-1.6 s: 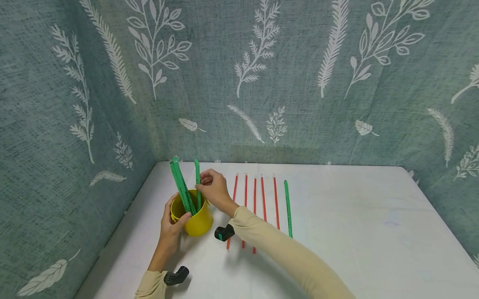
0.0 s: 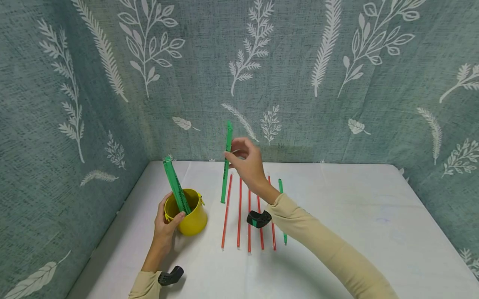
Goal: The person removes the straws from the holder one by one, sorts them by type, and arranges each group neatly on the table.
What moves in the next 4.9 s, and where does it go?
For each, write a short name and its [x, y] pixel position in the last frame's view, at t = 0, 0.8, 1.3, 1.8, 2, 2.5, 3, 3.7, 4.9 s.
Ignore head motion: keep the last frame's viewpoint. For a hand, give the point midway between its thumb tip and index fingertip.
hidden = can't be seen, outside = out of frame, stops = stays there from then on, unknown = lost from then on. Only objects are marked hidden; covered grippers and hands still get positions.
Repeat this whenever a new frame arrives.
green wrapped straw: [227, 162] [260, 167] [280, 174] [290, 182] [292, 184] [294, 191] [296, 198] [295, 206] [295, 211]
right hand: [221, 148] [254, 151] [273, 158] [283, 165] [285, 167] [287, 171] [287, 178] [287, 187] [284, 189]

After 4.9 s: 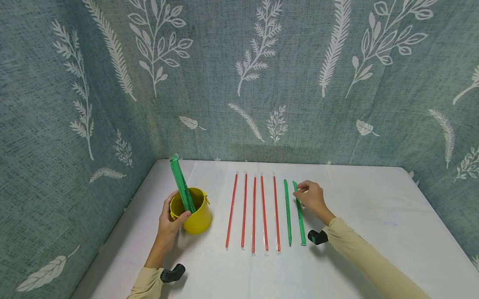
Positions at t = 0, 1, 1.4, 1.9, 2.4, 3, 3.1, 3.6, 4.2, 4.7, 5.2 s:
green wrapped straw: hidden hidden hidden hidden hidden hidden hidden [185, 184] [189, 183] [189, 177] [191, 168]
right hand: [289, 190] [253, 172] [234, 168] [209, 167] [195, 169] [183, 175] [181, 176] [177, 180] [180, 176] [180, 168] [184, 154]

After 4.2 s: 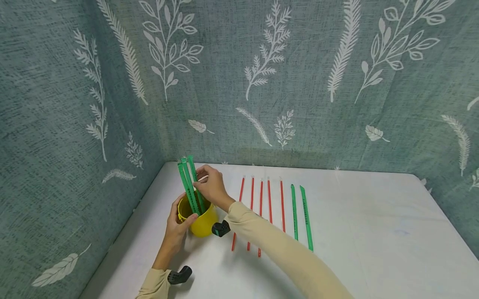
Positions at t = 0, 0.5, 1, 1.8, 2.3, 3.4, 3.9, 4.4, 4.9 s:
green wrapped straw: [197, 185] [197, 179] [200, 171] [218, 162] [244, 165] [287, 181] [301, 189] [312, 198] [317, 207]
right hand: [189, 178] [189, 170] [193, 156] [211, 146] [235, 147] [278, 163] [293, 168] [303, 175] [308, 184]

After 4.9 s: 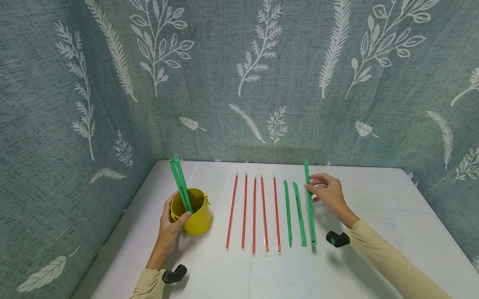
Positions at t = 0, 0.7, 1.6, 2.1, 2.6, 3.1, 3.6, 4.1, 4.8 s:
green wrapped straw: [310, 203] [312, 212] stops
right hand: [300, 181] [303, 191] [303, 197] [305, 194] [294, 182] [273, 175] [250, 169] [232, 169] [208, 171]

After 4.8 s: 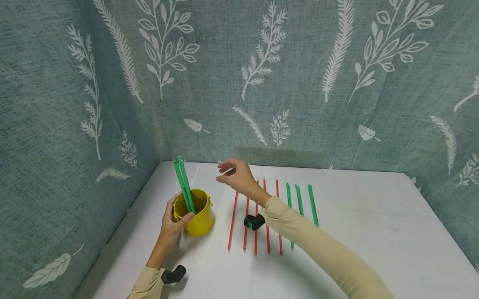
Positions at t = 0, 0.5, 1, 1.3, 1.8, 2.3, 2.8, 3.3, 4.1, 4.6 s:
green wrapped straw: [186, 185] [186, 185] [186, 185] [185, 183] [188, 184] [195, 173] [205, 162] [226, 157] [264, 164] [282, 169]
right hand: [212, 172] [196, 175] [182, 177] [178, 179] [181, 176] [189, 159] [201, 145] [221, 140] [260, 144] [276, 149]

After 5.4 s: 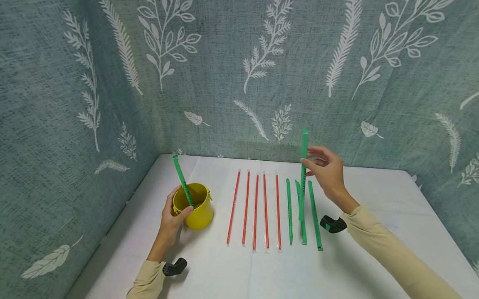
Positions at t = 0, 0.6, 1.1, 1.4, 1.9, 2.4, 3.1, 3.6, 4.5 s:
green wrapped straw: [303, 175] [317, 186] [325, 197] [327, 201] [329, 209] [329, 215] stops
right hand: [298, 154] [310, 164] [316, 172] [317, 176] [319, 186] [320, 195] [321, 194] [302, 181] [261, 169]

